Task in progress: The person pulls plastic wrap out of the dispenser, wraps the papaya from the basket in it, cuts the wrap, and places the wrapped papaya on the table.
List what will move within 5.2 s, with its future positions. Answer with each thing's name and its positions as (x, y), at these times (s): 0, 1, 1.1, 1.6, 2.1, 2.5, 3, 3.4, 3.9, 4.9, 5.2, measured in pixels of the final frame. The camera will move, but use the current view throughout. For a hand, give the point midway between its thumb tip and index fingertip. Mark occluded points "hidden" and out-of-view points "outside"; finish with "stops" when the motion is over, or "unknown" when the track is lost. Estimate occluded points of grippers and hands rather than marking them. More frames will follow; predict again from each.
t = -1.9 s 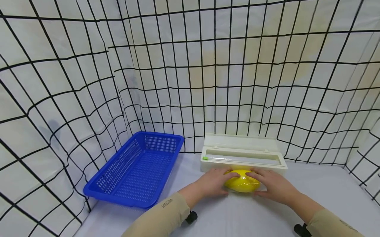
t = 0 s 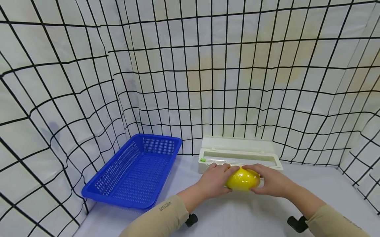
yellow papaya: (242, 178) (241, 173) (242, 172) (240, 168) (242, 167) (243, 164) (243, 161) (243, 154) (243, 144) (245, 133) (245, 130)
clear plastic wrap sheet: (242, 172) (241, 169) (242, 168) (240, 165) (242, 165) (243, 163) (243, 161) (243, 154) (243, 147) (244, 140) (244, 139)
left hand: (228, 179) (228, 171) (228, 171) (228, 166) (229, 168) (227, 164) (228, 161) (227, 154) (228, 144) (229, 133) (228, 130)
right hand: (238, 178) (238, 175) (238, 174) (238, 169) (239, 167) (241, 165) (241, 161) (242, 154) (243, 144) (245, 132) (245, 131)

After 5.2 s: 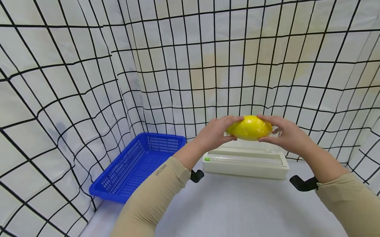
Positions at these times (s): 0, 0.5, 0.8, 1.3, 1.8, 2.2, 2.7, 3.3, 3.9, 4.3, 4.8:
yellow papaya: (249, 128) (250, 142) (249, 160) (246, 184) (243, 191) (242, 190) (242, 187) stops
clear plastic wrap sheet: (248, 137) (249, 146) (249, 160) (246, 176) (243, 181) (243, 181) (243, 178) stops
left hand: (232, 129) (233, 142) (233, 159) (230, 182) (227, 189) (226, 188) (226, 184) (225, 183) (223, 178) (220, 178) (228, 185)
right hand: (250, 129) (251, 141) (250, 157) (246, 181) (241, 188) (240, 185) (245, 184) (241, 187) stops

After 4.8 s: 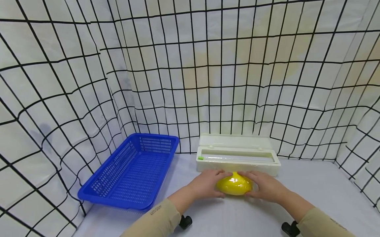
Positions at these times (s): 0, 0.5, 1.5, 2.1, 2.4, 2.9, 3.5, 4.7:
yellow papaya: (235, 184) (234, 183) (237, 175) (238, 166) (238, 157) (238, 146) (241, 136) (238, 185)
clear plastic wrap sheet: (235, 176) (232, 176) (233, 176) (234, 170) (234, 162) (233, 153) (235, 145) (233, 183)
left hand: (222, 185) (220, 182) (223, 174) (224, 164) (224, 156) (224, 144) (225, 135) (224, 183)
right hand: (234, 184) (232, 183) (237, 173) (240, 165) (241, 157) (241, 147) (245, 137) (240, 184)

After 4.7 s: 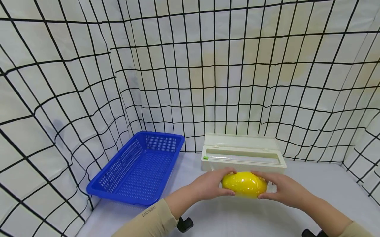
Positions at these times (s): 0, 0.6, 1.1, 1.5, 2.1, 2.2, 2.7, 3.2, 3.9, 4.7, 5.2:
clear plastic wrap sheet: (244, 178) (242, 179) (242, 178) (240, 180) (227, 173) stops
left hand: (229, 182) (226, 185) (224, 183) (224, 185) (203, 161) (200, 159) (199, 153) stops
right hand: (245, 183) (239, 186) (240, 185) (240, 186) (238, 171) (236, 167) (211, 157) (198, 156) (201, 159) (211, 160) (216, 160)

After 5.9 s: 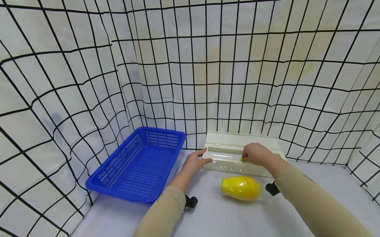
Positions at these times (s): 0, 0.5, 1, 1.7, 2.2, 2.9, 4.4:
green slide cutter: (242, 160) (255, 161) (266, 162) (275, 163) (282, 164) (286, 164) (286, 164)
left hand: (202, 152) (202, 152) (202, 152) (202, 153) (202, 153) (202, 152) (207, 162)
right hand: (235, 161) (248, 162) (258, 164) unknown

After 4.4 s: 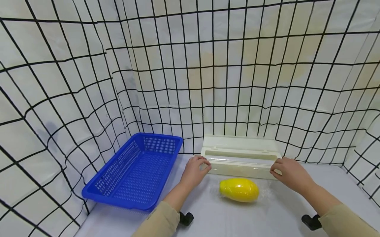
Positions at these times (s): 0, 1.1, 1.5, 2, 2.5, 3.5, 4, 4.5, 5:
yellow papaya: (239, 190) (239, 200) stops
clear plastic wrap sheet: (240, 183) (242, 195) (243, 200) (243, 200) (241, 199) (240, 200) (239, 200) (237, 201) (236, 204)
left hand: (204, 165) (202, 178) (200, 185) (200, 189) (203, 180) (221, 187) (221, 192) stops
right hand: (263, 173) (273, 197) (274, 214) (269, 220) (268, 216) (243, 202) (243, 199) (243, 193) (244, 189)

